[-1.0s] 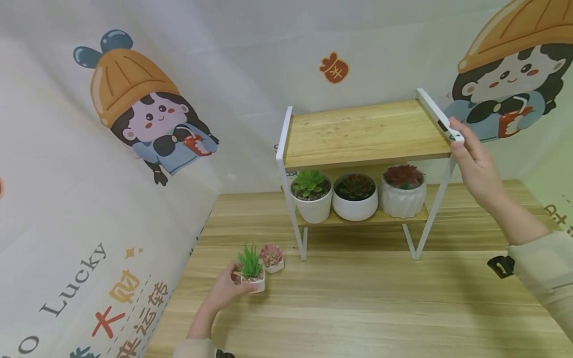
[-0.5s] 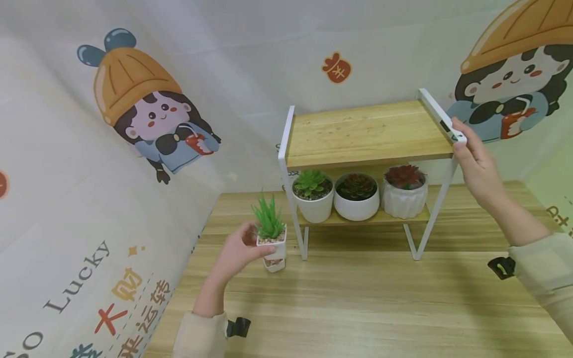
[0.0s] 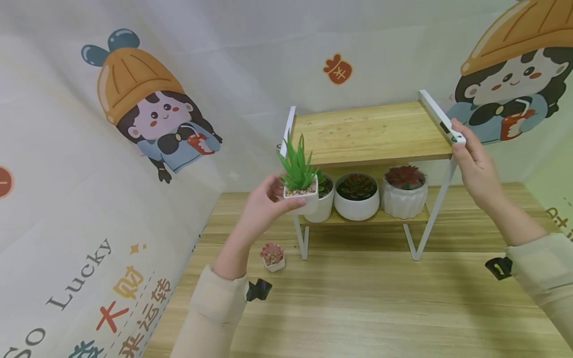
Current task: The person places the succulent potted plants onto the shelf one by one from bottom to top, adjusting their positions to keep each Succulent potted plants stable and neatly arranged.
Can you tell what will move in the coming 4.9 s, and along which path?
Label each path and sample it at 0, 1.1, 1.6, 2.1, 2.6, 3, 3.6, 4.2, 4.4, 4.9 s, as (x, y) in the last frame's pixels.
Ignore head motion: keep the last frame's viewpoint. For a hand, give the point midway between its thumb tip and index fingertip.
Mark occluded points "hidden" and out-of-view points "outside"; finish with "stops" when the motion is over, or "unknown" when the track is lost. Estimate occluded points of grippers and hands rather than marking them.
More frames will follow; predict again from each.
green spiky succulent in a white square pot: (300, 183) (325, 133) stops
left hand: (292, 189) (317, 138) (317, 139) (313, 137) (287, 146) (261, 172) (249, 235) (261, 255) (264, 255) (266, 253)

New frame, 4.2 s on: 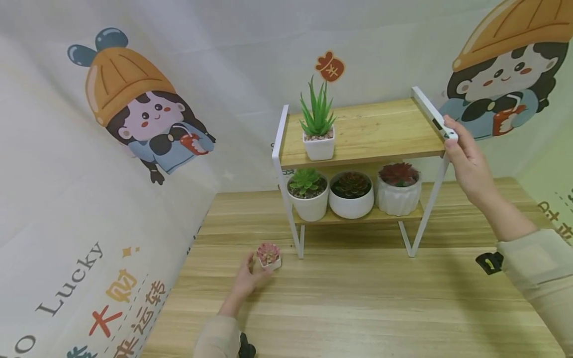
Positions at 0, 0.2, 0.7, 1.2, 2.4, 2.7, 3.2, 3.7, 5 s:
pink succulent in a white square pot: (269, 257) (269, 257) (269, 256) (269, 256) (281, 266) (292, 271) (320, 256) (365, 212) (389, 128)
left hand: (257, 255) (260, 255) (262, 253) (265, 250) (275, 260) (286, 264) (311, 251) (348, 210) (369, 129)

